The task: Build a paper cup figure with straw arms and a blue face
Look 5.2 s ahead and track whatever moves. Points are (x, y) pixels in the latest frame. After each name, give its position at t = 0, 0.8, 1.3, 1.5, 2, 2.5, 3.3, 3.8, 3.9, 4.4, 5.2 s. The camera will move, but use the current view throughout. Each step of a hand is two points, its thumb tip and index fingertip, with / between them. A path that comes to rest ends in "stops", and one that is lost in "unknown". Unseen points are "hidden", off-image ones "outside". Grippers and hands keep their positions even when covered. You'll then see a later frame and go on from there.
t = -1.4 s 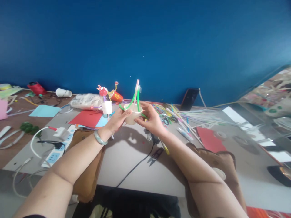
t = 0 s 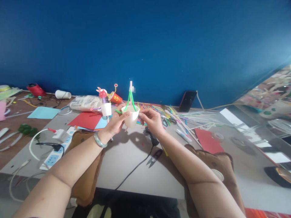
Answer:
white paper cup with green and pink straws: (130, 117) (130, 118) (129, 118) (129, 120) (128, 124) (131, 136) (131, 139) (130, 143) (130, 144) (128, 145) (126, 143)
small piece of clear tape: (134, 90) (129, 90) (131, 90) (128, 93) hidden hidden hidden hidden hidden hidden (147, 126)
left hand: (131, 111)/(131, 105) (132, 111)/(133, 105) (124, 106)/(131, 105) (120, 103)/(129, 109) (131, 113)/(130, 113) (137, 126)/(136, 127) (138, 126)/(138, 129) (139, 134)/(140, 136) (140, 136)/(139, 138) (140, 138)/(135, 141) (137, 133)/(133, 136)
right hand: (138, 113)/(140, 114) (138, 114)/(138, 114) (139, 116)/(137, 114) (139, 116)/(136, 115) (136, 121)/(133, 120) (135, 119)/(135, 115) (139, 118)/(139, 123) (140, 124)/(140, 126) (140, 125)/(141, 127) (136, 122)/(136, 125) (149, 125)/(148, 128)

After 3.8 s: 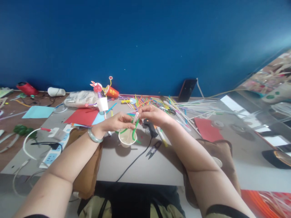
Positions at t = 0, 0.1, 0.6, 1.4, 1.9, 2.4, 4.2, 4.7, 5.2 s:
white paper cup with green and pink straws: (128, 137) (127, 138) (126, 140) (123, 137) (124, 137) (125, 130) (125, 129) stops
small piece of clear tape: hidden hidden hidden (144, 119) (152, 101) (147, 107) hidden hidden hidden
left hand: (137, 128)/(137, 129) (137, 130)/(137, 132) (137, 131)/(133, 134) (135, 127)/(131, 130) (134, 124)/(130, 128) (131, 115)/(129, 119) (131, 113)/(127, 114) (130, 111)/(126, 113) (128, 112)/(125, 113)
right hand: (137, 117)/(138, 119) (137, 118)/(138, 121) (133, 116)/(133, 118) (146, 118)/(145, 121) (152, 95)/(150, 98) (145, 97)/(149, 101) (189, 126)/(184, 125) unknown

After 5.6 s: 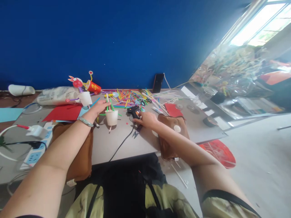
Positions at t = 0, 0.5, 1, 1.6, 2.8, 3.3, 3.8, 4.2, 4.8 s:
white paper cup with green and pink straws: (112, 117) (112, 116) (112, 116) (113, 121) (114, 116) (115, 117) (115, 119) (115, 126) (115, 128)
black hot glue gun: (134, 112) (128, 108) (120, 109) (123, 114) stops
left hand: (114, 103)/(110, 105) (115, 102)/(111, 103) (115, 101)/(112, 103) (119, 106)/(117, 107) (116, 99)/(116, 100) (116, 99)/(117, 101) (117, 102)/(117, 105) (121, 109)/(121, 111) (122, 112)/(122, 114)
right hand: (133, 120)/(139, 118) (132, 114)/(135, 112) (125, 109)/(124, 109) (116, 98)/(112, 92) (112, 118)/(114, 103) (114, 117)/(115, 99) (112, 119)/(113, 105) (117, 105)/(118, 107) (119, 103)/(121, 104)

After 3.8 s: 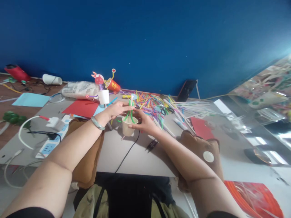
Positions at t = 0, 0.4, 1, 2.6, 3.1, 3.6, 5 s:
white paper cup with green and pink straws: (129, 126) (129, 134) (128, 136) (139, 115) (141, 113) (142, 110) (145, 108)
left hand: (136, 108)/(135, 110) (139, 116)/(138, 117) (140, 120)/(138, 122) (132, 107)/(135, 111) (138, 121)/(138, 121) (140, 115)/(141, 117) (140, 113)/(140, 117)
right hand: (127, 126)/(130, 109) (135, 111)/(135, 113) (138, 109)/(139, 109) (156, 95)/(159, 100) (161, 93)/(162, 97) (162, 94)/(164, 98) (165, 93)/(167, 95)

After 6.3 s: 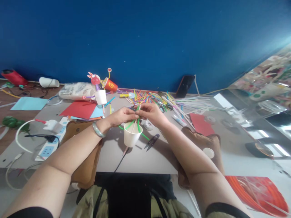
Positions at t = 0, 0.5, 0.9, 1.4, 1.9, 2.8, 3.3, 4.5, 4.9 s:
right hand: (134, 111)/(135, 110) (137, 109)/(138, 106) (136, 108)/(138, 107) (137, 108)/(139, 106) (138, 107)/(140, 106) (136, 109)/(139, 108) (137, 111)/(139, 109) stops

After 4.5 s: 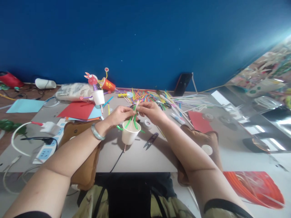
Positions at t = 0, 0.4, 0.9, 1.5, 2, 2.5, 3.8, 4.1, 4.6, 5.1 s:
white paper cup with green and pink straws: (130, 133) (131, 132) (131, 132) (130, 129) (127, 121) (126, 122) (127, 129) (128, 131) (126, 134) (128, 127)
roll of clear tape: (148, 123) (148, 123) (148, 123) (148, 123) (148, 123) (148, 123) (150, 96) (143, 100) (140, 104) (140, 103)
left hand: (140, 113)/(138, 116) (139, 112)/(138, 115) (138, 111)/(137, 115) (137, 108)/(135, 112) (130, 101)/(129, 103) (130, 102)/(129, 104) (132, 109)/(133, 112) (132, 107)/(132, 112) (130, 107)/(132, 111) (134, 110)/(135, 112)
right hand: (135, 108)/(136, 111) (135, 108)/(136, 109) (134, 107)/(137, 110) (136, 104)/(134, 105) (139, 103)/(138, 102) (153, 125)/(149, 119) (150, 105)/(148, 95) (140, 110)/(146, 98) (133, 114)/(142, 99) (139, 108)/(140, 98)

